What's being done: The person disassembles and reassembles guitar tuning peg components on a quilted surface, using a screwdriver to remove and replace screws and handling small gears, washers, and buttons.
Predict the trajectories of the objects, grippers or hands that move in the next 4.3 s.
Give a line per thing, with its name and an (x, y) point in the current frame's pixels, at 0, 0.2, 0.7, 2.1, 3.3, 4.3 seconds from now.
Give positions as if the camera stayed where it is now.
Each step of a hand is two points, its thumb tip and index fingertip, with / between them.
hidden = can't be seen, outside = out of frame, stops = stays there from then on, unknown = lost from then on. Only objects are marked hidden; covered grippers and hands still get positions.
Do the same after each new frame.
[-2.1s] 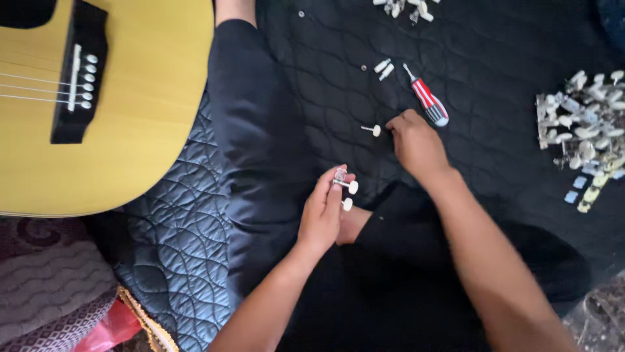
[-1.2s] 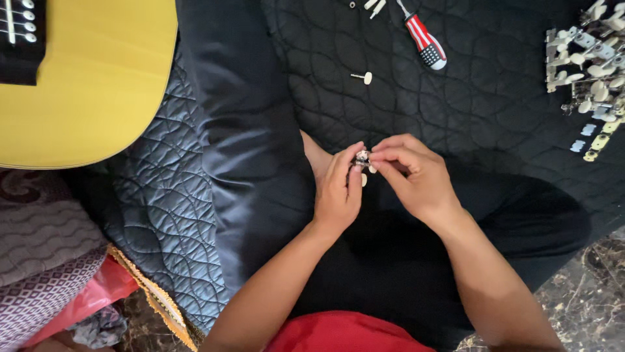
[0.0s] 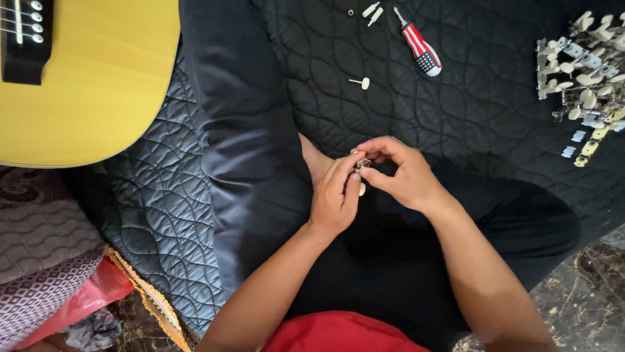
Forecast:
metal tuning machine strip with white buttons: (361, 171) (361, 173) (359, 170) (340, 107) (363, 121) (364, 124)
small metal gear: (361, 165) (359, 168) (358, 165) (336, 98) (361, 115) hidden
left hand: (356, 172)/(363, 150) (355, 172)/(362, 150) (355, 169)/(362, 148) (333, 109)/(340, 90) (356, 122)/(365, 100) (359, 128)/(368, 106)
right hand: (359, 172)/(359, 148) (359, 172)/(357, 149) (361, 171)/(360, 145) (375, 54)/(369, 44) (372, 128)/(374, 125) (371, 125)/(373, 123)

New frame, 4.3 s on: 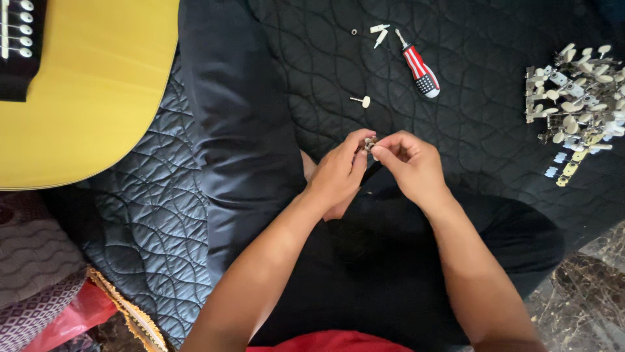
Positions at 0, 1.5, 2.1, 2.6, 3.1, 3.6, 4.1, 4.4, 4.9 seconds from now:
small metal gear: hidden hidden hidden hidden hidden hidden (370, 144) (363, 137) (362, 134)
right hand: (375, 149)/(377, 147) (373, 152)/(378, 148) (373, 152)/(374, 145) (374, 150)/(377, 146) (374, 149)/(377, 145) (372, 149)/(374, 148) (396, 129)/(399, 130) (385, 80)/(385, 74) (395, 68)/(392, 65)

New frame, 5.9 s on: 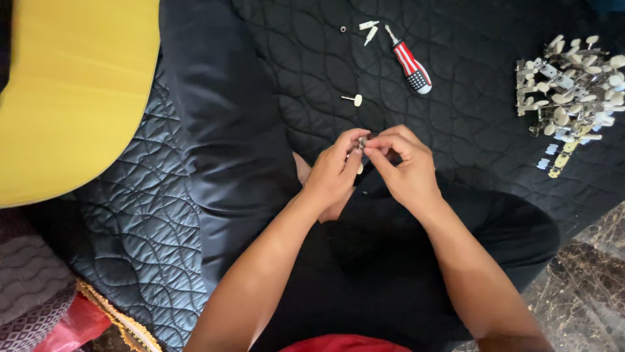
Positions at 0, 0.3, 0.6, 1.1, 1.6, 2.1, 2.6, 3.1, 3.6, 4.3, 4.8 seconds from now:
screwdriver with American flag handle: (411, 64) (411, 64) (411, 64) (411, 64) (411, 64) (411, 64) (403, 62) (419, 144) (382, 186) stops
right hand: (366, 148)/(366, 143) (368, 149)/(370, 142) (369, 150)/(372, 141) (368, 152)/(376, 136) (369, 147)/(375, 134) (366, 150)/(372, 136) (402, 93)/(413, 58) (421, 157)/(440, 126) (396, 194)/(399, 178) (396, 190)/(399, 173) (394, 190)/(396, 172)

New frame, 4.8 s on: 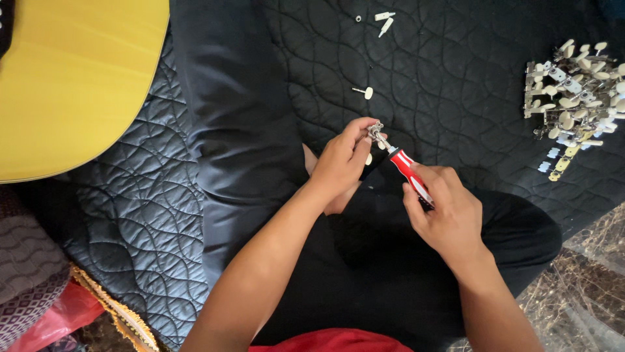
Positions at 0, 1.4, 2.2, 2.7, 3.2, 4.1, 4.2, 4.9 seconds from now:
screwdriver with American flag handle: (408, 170) (420, 159) (415, 157) (413, 152) (417, 149) (412, 148) (410, 144) (403, 145)
right hand: (406, 183)/(409, 165) (421, 182)/(436, 163) (416, 182)/(431, 161) (415, 168)/(427, 157) (419, 168)/(432, 144) (417, 168)/(429, 150) (414, 162)/(421, 146) (407, 166)/(410, 139)

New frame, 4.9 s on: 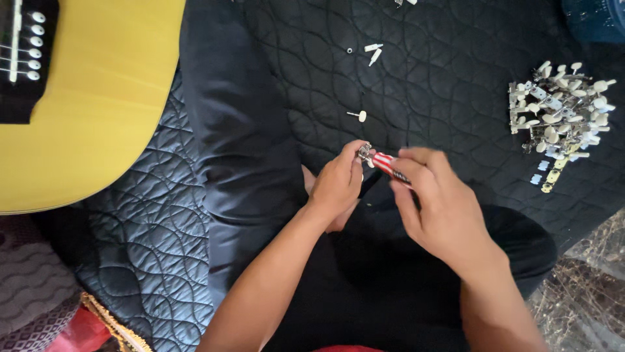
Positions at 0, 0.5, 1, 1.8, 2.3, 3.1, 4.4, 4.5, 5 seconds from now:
screwdriver with American flag handle: (390, 167) (392, 169) (393, 159) (389, 164) (383, 163) (388, 165) (378, 160) (379, 161) (374, 154)
right hand: (397, 185)/(397, 161) (391, 174)/(403, 164) (400, 176)/(406, 141) (398, 181)/(394, 147) (386, 174)/(391, 159) (390, 175)/(402, 156) (381, 172)/(384, 158) (383, 174)/(387, 160) (380, 163)/(389, 154)

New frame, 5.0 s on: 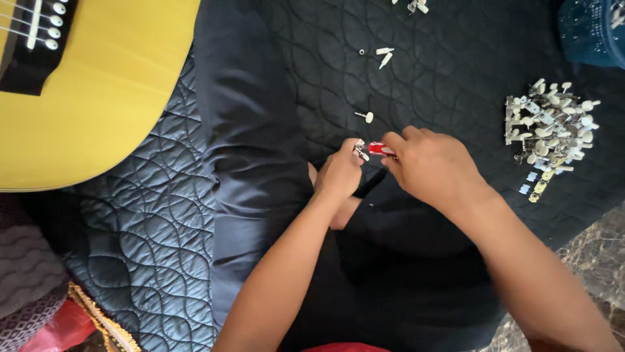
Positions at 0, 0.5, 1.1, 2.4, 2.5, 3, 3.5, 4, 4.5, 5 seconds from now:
metal tuning machine strip with white buttons: (359, 151) (356, 150) (355, 151) (366, 141) (367, 144) (361, 139) stops
screwdriver with American flag handle: (385, 151) (376, 149) (376, 154) (395, 165) (396, 170) (387, 159) (378, 161) (382, 152) (392, 165) (385, 161)
left hand: (353, 153)/(360, 143) (350, 157)/(352, 146) (348, 156)/(355, 146) (358, 146)/(366, 129) (361, 151)/(369, 131) (356, 143)/(360, 126) (352, 145)/(357, 127) (353, 141)/(358, 123) (357, 143)/(365, 126) (352, 143)/(358, 126)
right hand: (390, 160)/(400, 152) (394, 162)/(385, 151) (376, 166)/(380, 148) (394, 179)/(411, 174) (391, 182)/(406, 171) (390, 171)/(395, 150) (383, 171)/(387, 153) (392, 164)/(394, 158) (385, 182)/(400, 158) (384, 166)/(390, 155)

